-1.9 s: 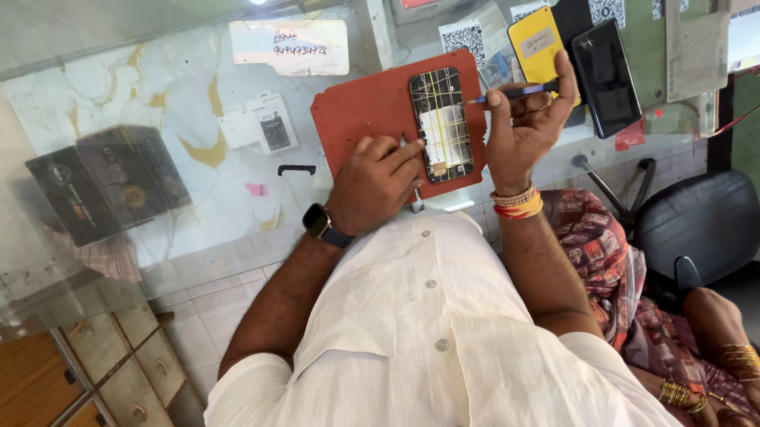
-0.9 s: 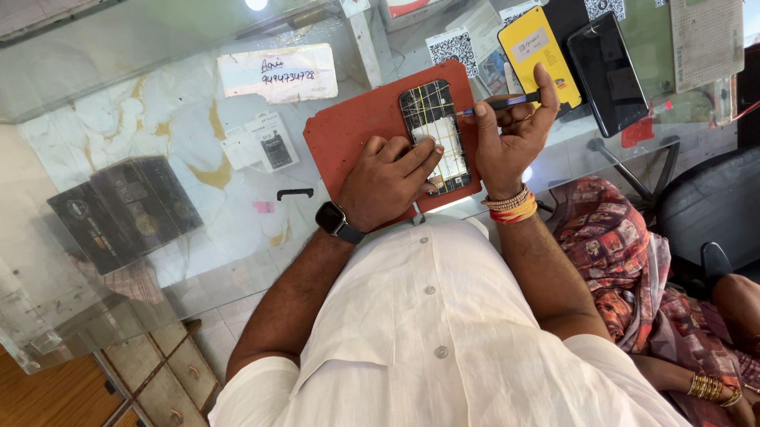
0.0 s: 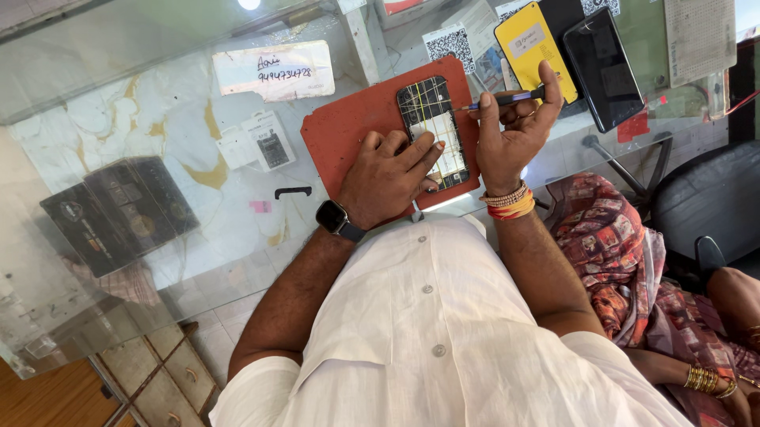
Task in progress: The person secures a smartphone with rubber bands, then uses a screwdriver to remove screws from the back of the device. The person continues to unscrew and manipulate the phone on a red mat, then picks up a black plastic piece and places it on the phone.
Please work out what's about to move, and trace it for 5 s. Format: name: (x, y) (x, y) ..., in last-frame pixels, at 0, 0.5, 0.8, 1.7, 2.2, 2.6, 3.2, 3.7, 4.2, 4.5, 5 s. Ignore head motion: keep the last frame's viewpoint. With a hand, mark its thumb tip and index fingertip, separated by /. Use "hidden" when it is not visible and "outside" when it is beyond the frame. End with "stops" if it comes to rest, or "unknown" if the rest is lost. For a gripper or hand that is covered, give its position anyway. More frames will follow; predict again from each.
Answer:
smartphone wrapped in rubber bands: (432, 132) (434, 133) (434, 136) (429, 140) (428, 140) (429, 141) (428, 143) (402, 153) stops
black and blue precision screwdriver: (505, 100) (505, 101) (501, 106) (477, 101) (478, 101) (477, 103) (477, 98) (472, 103) (469, 99) (441, 108) (386, 125)
left hand: (434, 188)/(438, 145) (437, 188)/(439, 147) (435, 189)/(439, 148) (435, 188)/(440, 148) (436, 190)/(440, 148) (438, 190)/(442, 145) (437, 191)/(441, 147) (390, 186)/(379, 171) (363, 188)/(354, 165) (373, 190)/(360, 165) (370, 194)/(359, 173)
right hand: (486, 96)/(544, 69) (488, 97)/(548, 68) (485, 101)/(541, 74) (455, 102)/(474, 69) (481, 95)/(488, 58) (471, 105)/(483, 75) (475, 98)/(488, 54) (468, 100)/(478, 58) (449, 103)/(467, 61) (427, 114)/(461, 69) (382, 131)/(388, 93)

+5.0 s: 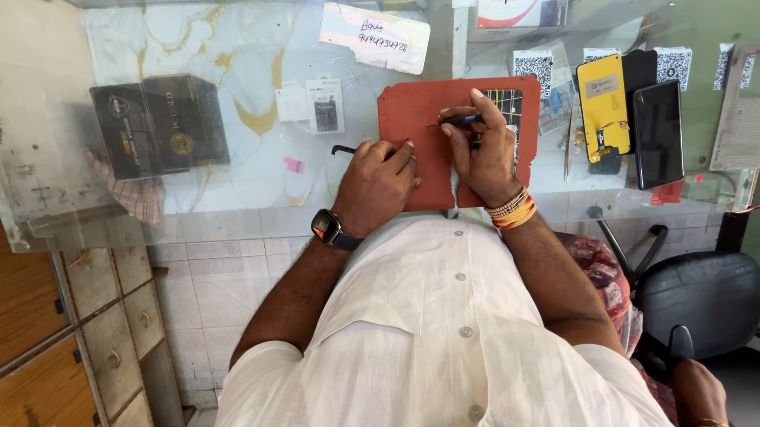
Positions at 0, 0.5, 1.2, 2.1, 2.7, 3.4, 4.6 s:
smartphone wrapped in rubber bands: (503, 125) (503, 125) (503, 125) (503, 125) (503, 125) (503, 125) (489, 144)
black and blue precision screwdriver: (458, 120) (506, 109) (461, 121) (540, 101) (530, 101) (518, 103) (499, 88)
left hand: (415, 182)/(413, 158) (422, 171)/(420, 154) (421, 176)/(415, 161) (426, 175)/(418, 162) (426, 174)/(419, 161) (436, 182)/(434, 165) (464, 195)/(487, 178)
right hand: (449, 125)/(475, 89) (487, 115)/(537, 74) (451, 126)/(477, 92) (518, 104)/(577, 75) (509, 104)/(562, 75) (504, 103)/(544, 72) (491, 91)/(513, 51)

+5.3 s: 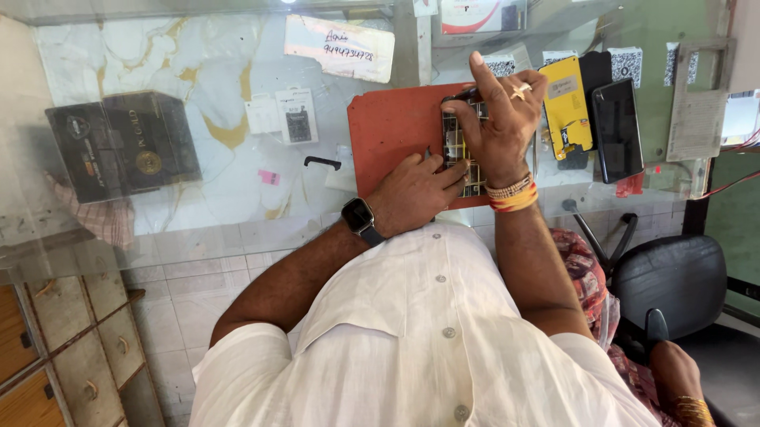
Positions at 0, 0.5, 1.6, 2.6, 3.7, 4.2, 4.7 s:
smartphone wrapped in rubber bands: (461, 146) (461, 146) (462, 144) (461, 143) (466, 141) (442, 133) (451, 124)
black and blue precision screwdriver: (464, 95) (470, 94) (492, 91) (484, 90) (474, 154) (461, 164) (462, 152)
left hand: (440, 198)/(463, 178) (445, 195)/(463, 177) (443, 195)/(462, 178) (444, 193)/(463, 176) (408, 155)/(406, 110) (409, 162)/(389, 94) (412, 160)/(389, 92)
right hand: (455, 97)/(473, 56) (453, 92)/(471, 56) (474, 97)/(527, 55) (465, 97)/(511, 54) (444, 165)/(494, 134) (454, 160)/(457, 147) (461, 153)/(460, 134)

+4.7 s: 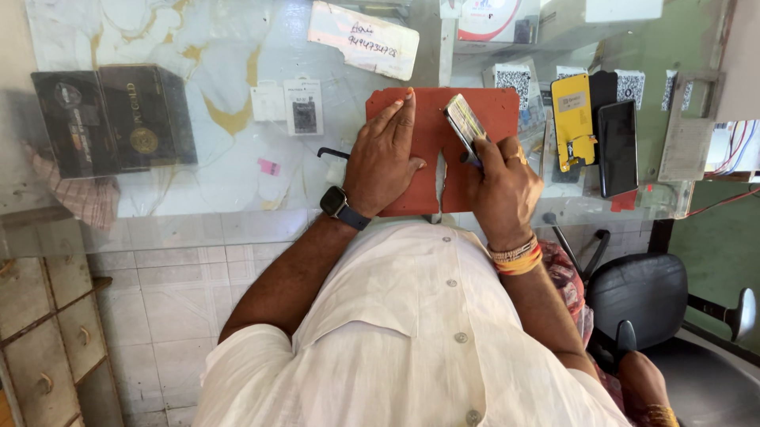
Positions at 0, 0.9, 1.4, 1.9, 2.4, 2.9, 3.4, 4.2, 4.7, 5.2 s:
smartphone wrapped in rubber bands: (469, 130) (479, 148) (496, 147) (496, 147) (496, 147) (496, 147) (490, 146) stops
black and blue precision screwdriver: (477, 159) (514, 154) (538, 178) (521, 180) (525, 179) (554, 163) (529, 129) (516, 122) (506, 113) (510, 107)
left hand: (423, 163)/(410, 92) (441, 104)/(455, 92) (449, 141)/(448, 121) (452, 145)/(450, 119) (454, 153)/(454, 124) (460, 160)/(457, 144) (466, 187)/(467, 164) (474, 198)/(472, 163) stops
right hand: (476, 159)/(477, 141) (480, 157)/(507, 154) (513, 173)/(556, 163) (502, 183)/(567, 169) (506, 182)/(577, 168) (537, 163)/(610, 151) (516, 128)/(569, 109) (507, 123)/(551, 102) (500, 113)/(530, 79) (506, 104)/(530, 71)

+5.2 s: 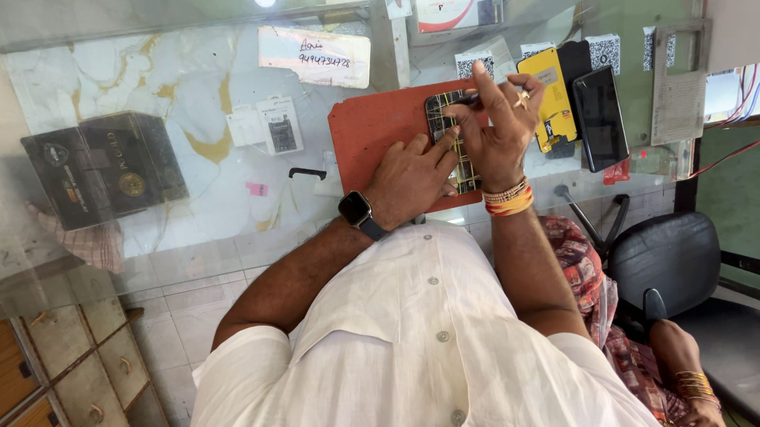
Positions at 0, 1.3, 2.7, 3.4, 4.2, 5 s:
black and blue precision screwdriver: (464, 101) (423, 123) (518, 140) (515, 135) (515, 199) (516, 188)
left hand: (455, 191)/(449, 156) (343, 186)/(336, 184) (421, 193)/(430, 178) (441, 191)/(450, 183) (440, 198)/(448, 193) (447, 196)/(458, 189)
right hand: (462, 97)/(476, 62) (408, 128)/(439, 83) (502, 139)/(564, 124) (500, 135)/(563, 119) (503, 196)/(560, 188) (507, 183)/(561, 173)

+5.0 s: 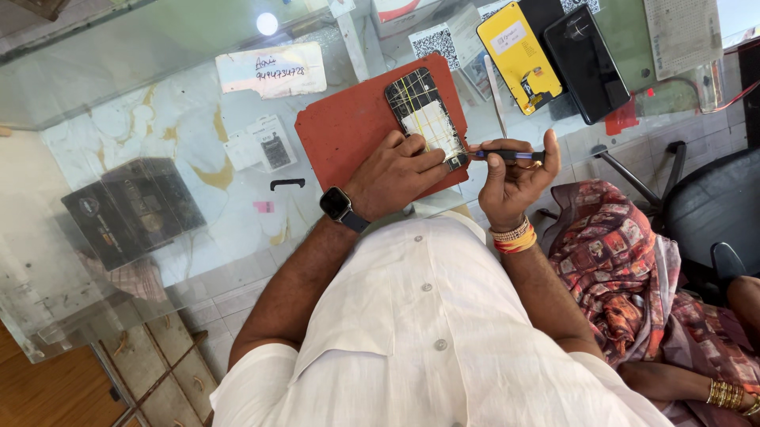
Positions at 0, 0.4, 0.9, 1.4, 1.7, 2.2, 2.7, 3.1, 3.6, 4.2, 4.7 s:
black and blue precision screwdriver: (503, 155) (491, 115) (454, 103) (453, 105) (455, 105) (437, 99) (435, 91) (440, 88) (435, 87) (543, 96) (436, 142)
small black plastic bracket piece: (287, 181) (287, 181) (287, 181) (287, 181) (287, 181) (287, 181) (287, 181) (287, 181) (287, 181) (289, 173) (394, 155)
left hand: (432, 178)/(442, 169) (426, 187)/(435, 148) (430, 180)/(433, 142) (430, 177)/(434, 141) (429, 177)/(433, 141) (431, 178)/(434, 142) (400, 193)/(401, 181) (189, 196)/(179, 185) (290, 186)/(281, 176) (283, 184)/(276, 170) (388, 169)/(387, 149)
right hand: (494, 152)/(548, 130) (472, 119)/(524, 89) (442, 105)/(474, 70) (442, 105)/(473, 70) (443, 106)/(474, 75) (441, 101)/(445, 69) (434, 86)/(437, 48) (437, 90)/(434, 48) (428, 88)/(427, 68) (518, 107)/(537, 74) (427, 161)/(465, 98)

